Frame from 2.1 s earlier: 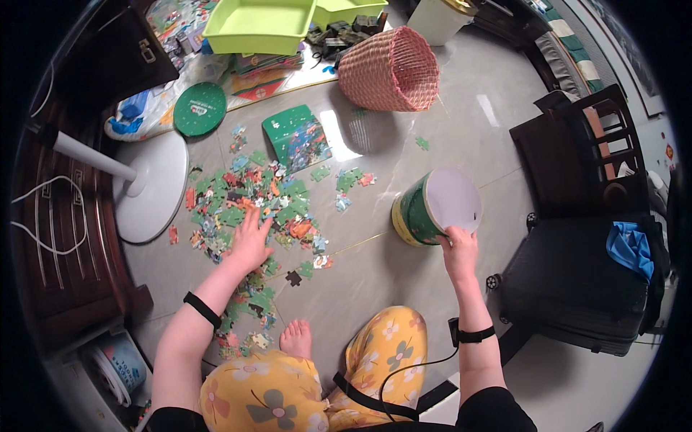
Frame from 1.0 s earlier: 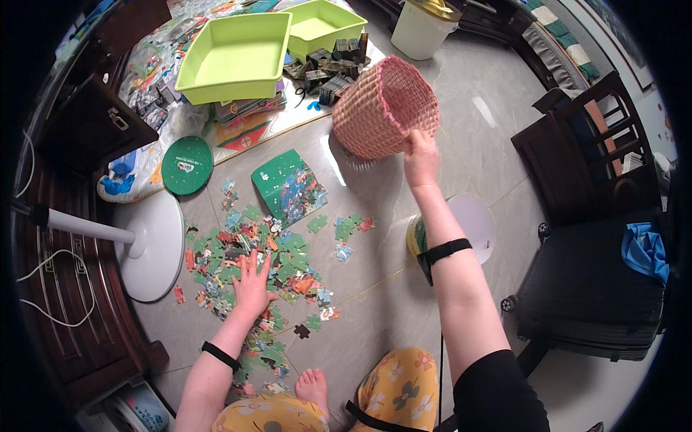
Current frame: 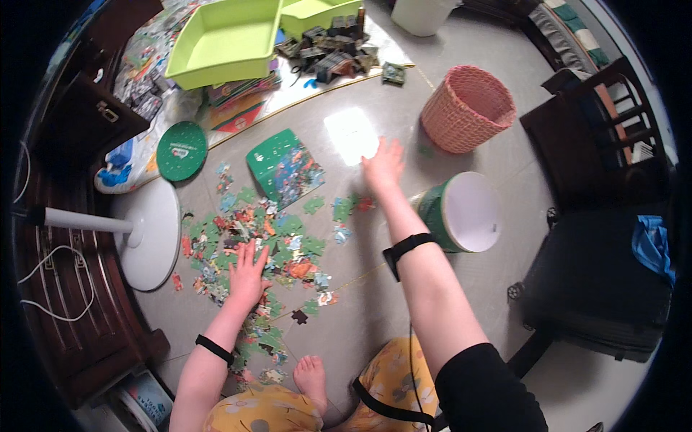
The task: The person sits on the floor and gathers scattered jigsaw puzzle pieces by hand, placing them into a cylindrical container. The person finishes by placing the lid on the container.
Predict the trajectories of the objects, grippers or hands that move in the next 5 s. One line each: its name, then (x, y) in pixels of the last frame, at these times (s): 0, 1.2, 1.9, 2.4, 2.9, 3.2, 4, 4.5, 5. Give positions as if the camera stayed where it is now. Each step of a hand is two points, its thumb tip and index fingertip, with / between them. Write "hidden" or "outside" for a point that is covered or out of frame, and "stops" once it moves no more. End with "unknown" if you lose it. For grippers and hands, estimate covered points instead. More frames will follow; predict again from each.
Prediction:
green puzzle picture sheet: (284, 167) (284, 167) (443, 151) (458, 209) hidden hidden hidden hidden hidden
pile of jigsaw pieces: (257, 248) (257, 248) (257, 248) (257, 248) (257, 248) (267, 272) (267, 268) (271, 264) (266, 256)
left hand: (269, 287)/(266, 247) (268, 290)/(273, 254) (279, 296)/(272, 264) (262, 288)/(250, 261) (254, 368)/(231, 329) (262, 388)/(243, 355) (258, 411)/(267, 393) (268, 389)/(279, 380) (255, 344)/(234, 319)
right hand: (364, 158)/(386, 140) (316, 219)/(320, 206) (448, 216)/(445, 199) (470, 221)/(469, 223) (332, 336)/(316, 325) (299, 377)/(283, 380) (300, 354)/(277, 354) (302, 355)/(283, 354) (291, 343)/(264, 315)

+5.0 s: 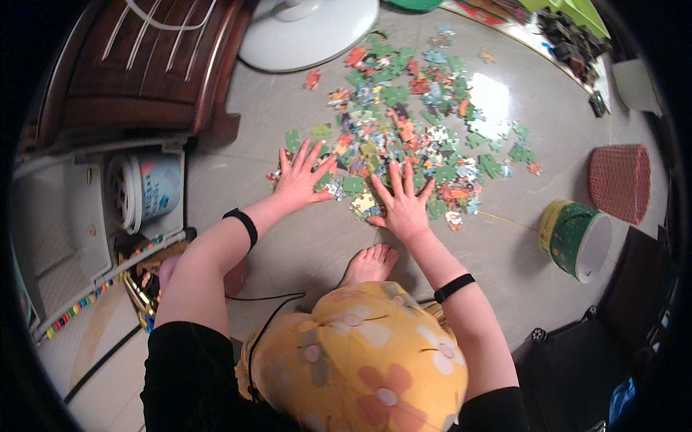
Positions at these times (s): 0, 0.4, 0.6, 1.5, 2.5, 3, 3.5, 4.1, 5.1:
pile of jigsaw pieces: (402, 130) (414, 119) (407, 118) (411, 124) (408, 128) (403, 131) (404, 131) (402, 128) (408, 129)
left hand: (330, 197)/(332, 158) (361, 172)/(365, 137) (304, 168)/(294, 137) (370, 111)/(371, 84) (397, 48)/(374, 29) (399, 44)/(369, 28) (385, 52)/(370, 27) (340, 60)/(365, 29) (356, 79)/(362, 57)
right hand: (372, 222)/(374, 177) (394, 184)/(405, 145) (390, 216)/(388, 173) (426, 179)/(446, 139) (417, 163)/(440, 125) unknown

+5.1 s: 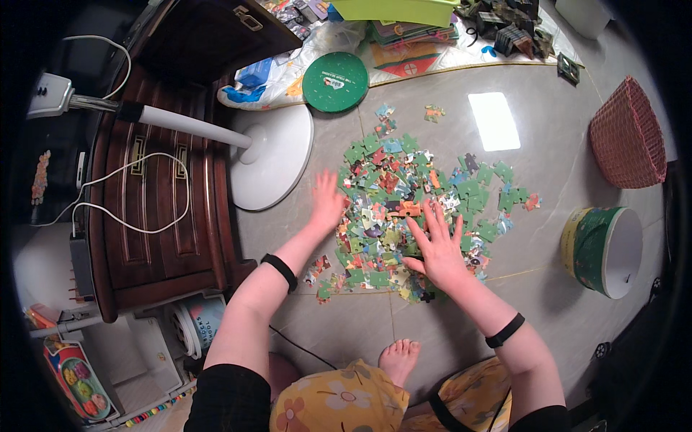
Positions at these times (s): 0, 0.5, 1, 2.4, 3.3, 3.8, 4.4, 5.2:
pile of jigsaw pieces: (405, 214) (409, 224) (408, 227) (414, 229) (425, 230) (434, 232) (434, 233) (439, 242)
left hand: (336, 193)/(333, 170) (369, 164)/(357, 143) (343, 185)/(337, 162) (321, 206)/(297, 197) (406, 138)/(392, 114) (443, 152)/(440, 128) (426, 154)/(415, 127) (432, 210)/(440, 188)

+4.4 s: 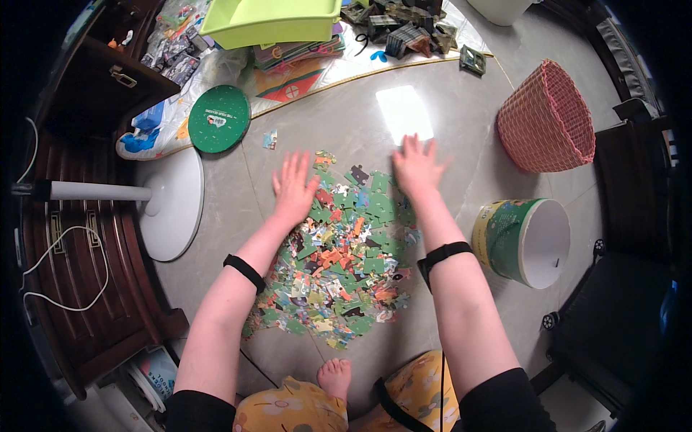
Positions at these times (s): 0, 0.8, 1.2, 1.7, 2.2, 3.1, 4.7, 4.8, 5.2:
pile of jigsaw pieces: (337, 255) (339, 283) (334, 315) (315, 343) (301, 348) (314, 372) (319, 369) (319, 370) (331, 376)
left hand: (316, 177)/(303, 151) (331, 233)/(335, 209) (354, 196)/(348, 167) (336, 246)/(333, 216) (323, 310)/(325, 260) (325, 300)/(334, 263) (331, 281)/(341, 255) stops
right hand: (396, 156)/(409, 138) (393, 159)/(417, 140) (368, 225)/(379, 191) (370, 211)/(388, 179) (372, 299)/(363, 243) (448, 251)/(464, 215) (358, 283)/(354, 252) (358, 281)/(355, 252) (358, 271)/(358, 255)

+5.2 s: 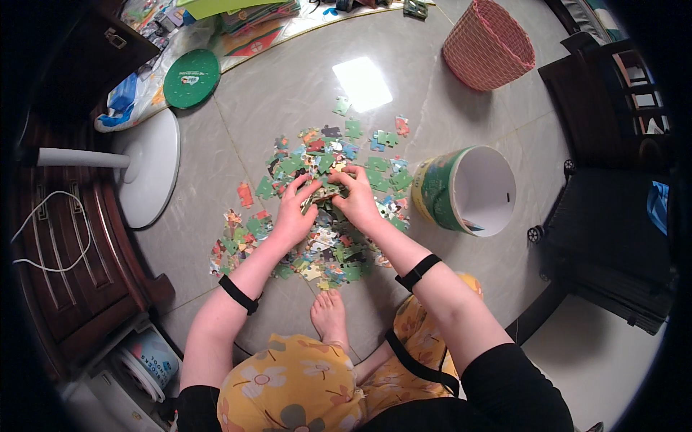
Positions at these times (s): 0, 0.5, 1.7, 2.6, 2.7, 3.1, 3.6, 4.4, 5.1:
handful of jigsaw pieces: (323, 193) (355, 194) (454, 208) hidden hidden hidden hidden hidden hidden
left hand: (312, 207)/(319, 183) (351, 205)/(357, 176) (449, 205)/(458, 196) (321, 244)/(327, 203) (319, 240)/(325, 202) (321, 230)/(323, 199) (303, 218)/(305, 154) (305, 200)/(315, 170) (316, 194)/(321, 173)
right hand: (336, 196)/(332, 179) (359, 196)/(361, 174) (450, 194)/(445, 186) (369, 239)/(355, 195) (364, 238)/(353, 193) (358, 232)/(351, 200) (349, 227)/(343, 162) (337, 200)/(331, 163) (328, 198)/(324, 168)

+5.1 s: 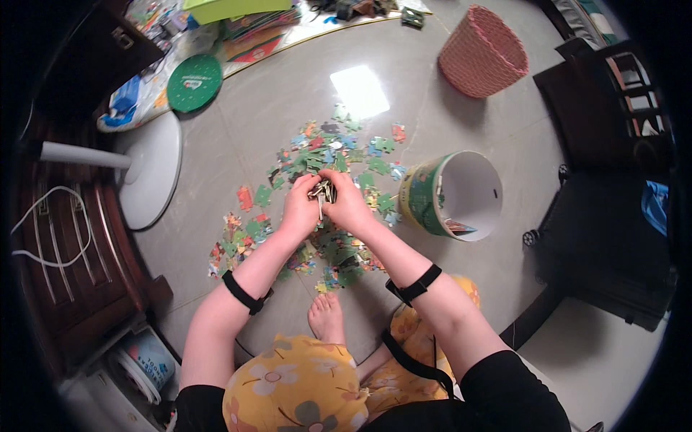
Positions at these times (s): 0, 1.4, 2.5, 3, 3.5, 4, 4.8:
handful of jigsaw pieces: hidden hidden (333, 217) (330, 210) (332, 208) (345, 194) (460, 200)
left hand: (314, 199)/(319, 178) (309, 280)/(310, 223) (322, 250)/(321, 198) (322, 229)/(324, 189) (326, 225)/(328, 198) (334, 208)/(341, 185) (443, 205)/(451, 169)
right hand: (326, 202)/(322, 173) (354, 277)/(345, 214) (357, 250)/(343, 192) (344, 234)/(335, 184) (339, 227)/(344, 195) (343, 212)/(347, 180) (458, 182)/(455, 173)

